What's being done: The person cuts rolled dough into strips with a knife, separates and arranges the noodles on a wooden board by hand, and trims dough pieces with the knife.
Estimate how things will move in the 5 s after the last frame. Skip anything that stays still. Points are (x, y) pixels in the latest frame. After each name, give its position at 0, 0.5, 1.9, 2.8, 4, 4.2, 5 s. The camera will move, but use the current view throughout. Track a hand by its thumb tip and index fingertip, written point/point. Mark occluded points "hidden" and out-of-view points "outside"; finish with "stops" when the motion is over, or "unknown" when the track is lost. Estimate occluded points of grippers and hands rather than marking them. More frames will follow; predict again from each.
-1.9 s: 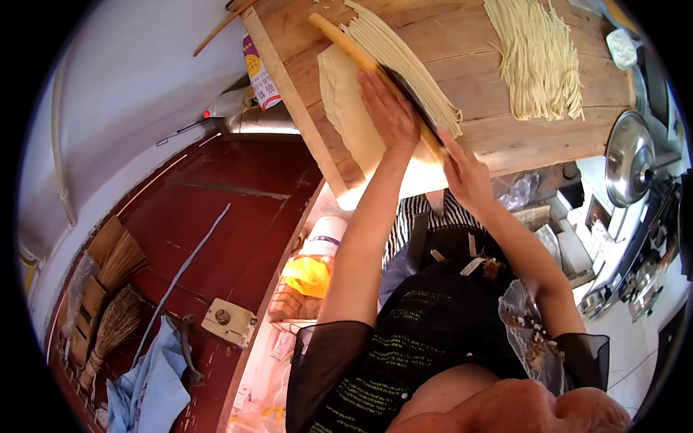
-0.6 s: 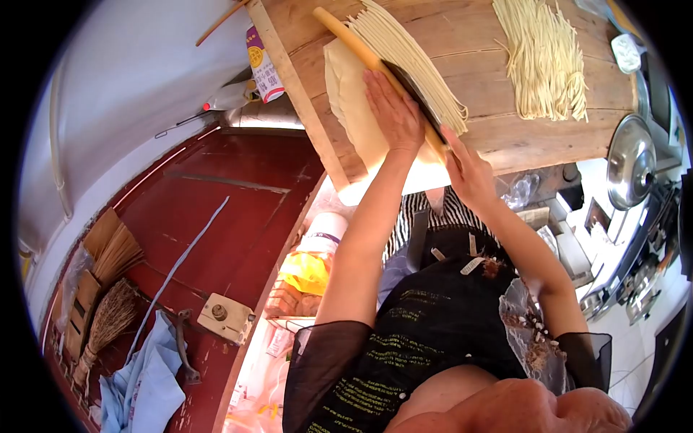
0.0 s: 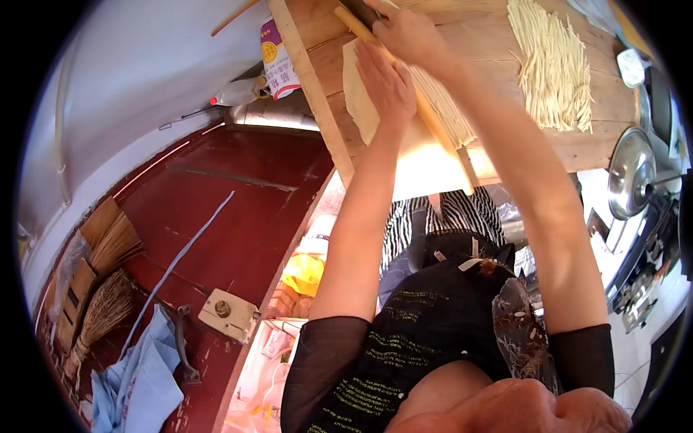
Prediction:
kitchen knife with wooden handle: (363, 13) (470, 167) (430, 92) (618, 135) (607, 135) stops
long wooden rolling pin: (416, 93) (413, 96) (404, 85) (408, 91) (399, 89) stops
bunch of cut noodle strips: (442, 102) (442, 102) (442, 102) (442, 102) (440, 73) (436, 63) (514, 39)
left hand: (402, 67)/(371, 43) (419, 98)/(389, 75) (389, 58)/(361, 37) (470, 167)/(458, 139) (464, 120)/(455, 120) (450, 91)/(468, 97) (512, 102)/(512, 106)
right hand: (385, 27)/(376, 2) (486, 215)/(485, 189) (453, 150)/(450, 120) (590, 149)/(602, 136) (488, 94)/(492, 83) (472, 96)/(476, 101) (521, 120)/(527, 111)

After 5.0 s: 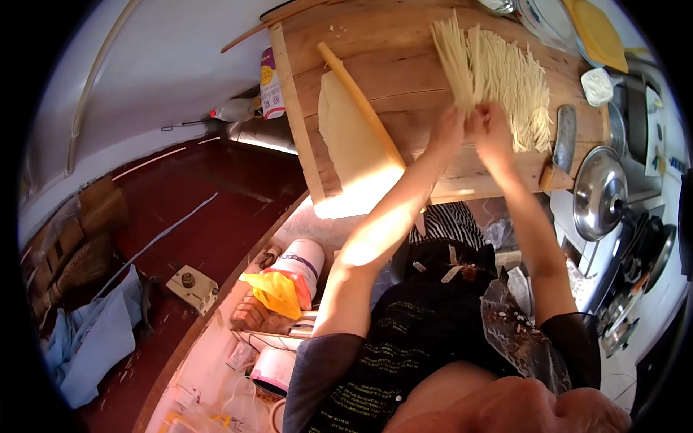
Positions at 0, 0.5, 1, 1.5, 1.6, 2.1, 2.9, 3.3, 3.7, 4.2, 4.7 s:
long wooden rolling pin: (368, 111) (368, 111) (372, 125) stops
bunch of cut noodle strips: (460, 65) (458, 86) (458, 86) (458, 86) (458, 86) (459, 75) (461, 74) (459, 74) (461, 70) (461, 81) (467, 78)
left hand: (460, 120)/(463, 126) (436, 145)/(435, 140) (373, 139)/(368, 127) (409, 130)/(409, 119) (422, 129)/(423, 118) (472, 135)/(477, 125) (464, 81)/(464, 83) (457, 76)/(458, 78) (463, 69)/(470, 76) (443, 71)/(446, 72) (449, 75)/(453, 76)
right hand: (473, 139)/(479, 131) (537, 162)/(549, 153) (543, 171)/(560, 161) (545, 174)/(560, 162) (556, 167)/(570, 158) (545, 137)/(552, 133) (481, 80)/(482, 83) (476, 77)/(480, 77) (480, 77)/(480, 74) (527, 108)/(525, 104) (518, 106)/(514, 103)

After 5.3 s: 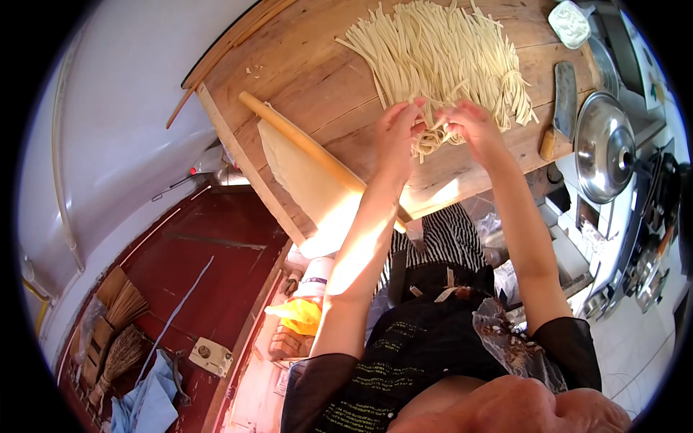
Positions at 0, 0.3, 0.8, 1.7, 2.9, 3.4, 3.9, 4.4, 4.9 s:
kitchen knife with wooden handle: (563, 108) (563, 108) (563, 108) (563, 108) (563, 108) (563, 108) (569, 103) (391, 147) (374, 174)
left hand: (413, 103)/(421, 102) (376, 76)/(378, 69) (441, 138)/(442, 124) (411, 63)/(418, 68) (380, 65)/(364, 57) (363, 125)/(346, 111) (333, 160)/(298, 154) (324, 161)/(296, 145) (323, 149)/(290, 137)
right hand: (441, 112)/(440, 112) (513, 94)/(512, 83) (419, 65)/(423, 58) (424, 61)/(424, 59) (425, 52)/(424, 48) (489, 69)/(495, 56) (551, 136)/(567, 126) (416, 199)/(422, 173) (402, 217)/(406, 196)

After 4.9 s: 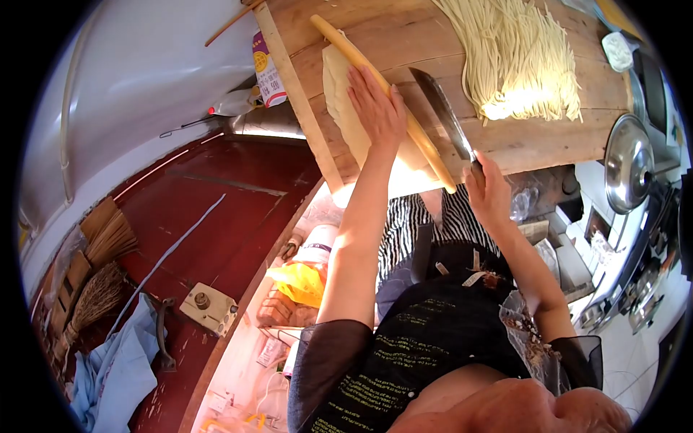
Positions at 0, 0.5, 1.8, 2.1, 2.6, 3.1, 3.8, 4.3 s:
kitchen knife with wooden handle: (448, 121) (444, 152) (426, 118) (448, 169) (408, 119) (345, 43) (410, 128) (317, 27)
long wooden rolling pin: (392, 97) (393, 100) (392, 99) (391, 102) (373, 85) (385, 98) stops
left hand: (394, 88)/(363, 66) (389, 88)/(360, 67) (401, 109)/(370, 87) (401, 107)/(369, 88) (353, 57)/(327, 41) (397, 108)/(367, 86) (381, 92)/(351, 73) (369, 77)/(339, 56)
right hand: (469, 171)/(477, 150) (466, 207)/(467, 181) (456, 164)/(456, 132) (469, 220)/(469, 195) (441, 181)/(435, 150) (387, 65)/(377, 38) (442, 183)/(438, 154) (349, 36)/(338, 15)

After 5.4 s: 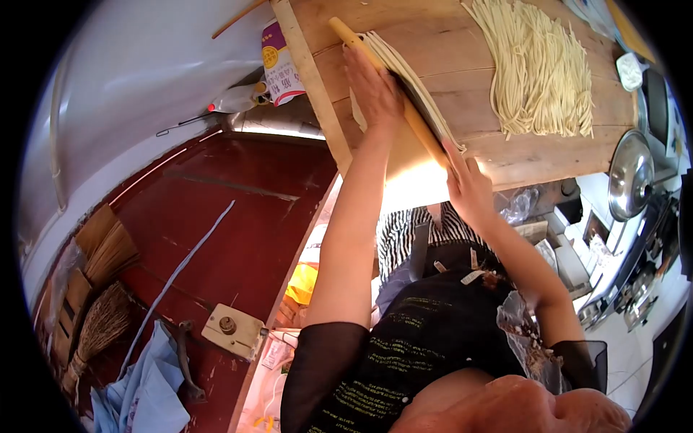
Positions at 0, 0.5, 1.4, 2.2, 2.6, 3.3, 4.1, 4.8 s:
kitchen knife with wooden handle: (422, 113) (416, 93) (407, 99) (461, 184) (428, 132) (428, 131) (419, 122) (443, 168)
long wooden rolling pin: (400, 95) (412, 113) (393, 96) (407, 116) (397, 103) (404, 119) (392, 100) (404, 121)
left hand: (385, 67)/(354, 46) (423, 125)/(394, 100) (382, 76)/(352, 52) (413, 119)/(386, 96) (388, 83)/(361, 60) (415, 124)/(383, 102) (379, 79)/(347, 58) (410, 126)/(382, 103)
right hand: (449, 171)/(446, 139) (447, 135)/(442, 100) (437, 156)/(430, 124) (479, 234)/(481, 209) (453, 187)/(451, 159) (455, 175)/(452, 148) (444, 175)/(440, 146) (465, 217)/(465, 191)

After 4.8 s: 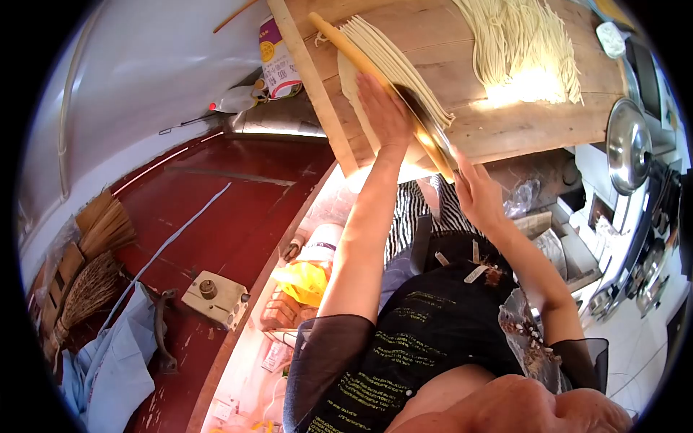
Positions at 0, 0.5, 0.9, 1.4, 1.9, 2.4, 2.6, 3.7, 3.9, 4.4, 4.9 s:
kitchen knife with wooden handle: (430, 127) (414, 106) (325, 13) (434, 134) (407, 107) (325, 20) (371, 51) (332, 30) (334, 23) (433, 151) (379, 81)
long wooden rolling pin: (390, 91) (383, 83) (383, 84) (387, 93) (376, 82) (380, 88) (382, 91) (376, 88) (381, 92) (381, 96) (369, 84)
left hand: (397, 96)/(368, 75) (370, 60)/(339, 43) (369, 55)/(344, 35) (395, 96)/(364, 77) (387, 86)/(357, 68) (368, 68)/(337, 50) (388, 95)/(358, 75) (360, 60)/(330, 44) (381, 84)/(348, 66) (389, 99)/(357, 81) (360, 68)/(329, 50)
right hand: (458, 177)/(454, 147) (447, 163)/(441, 131) (349, 42)/(340, 13) (466, 201)/(463, 172) (438, 165)/(431, 134) (351, 37)/(339, 12) (404, 82)/(391, 53) (364, 66)/(350, 37) (360, 29)/(342, 8) (459, 205)/(456, 174) (410, 131)/(401, 99)

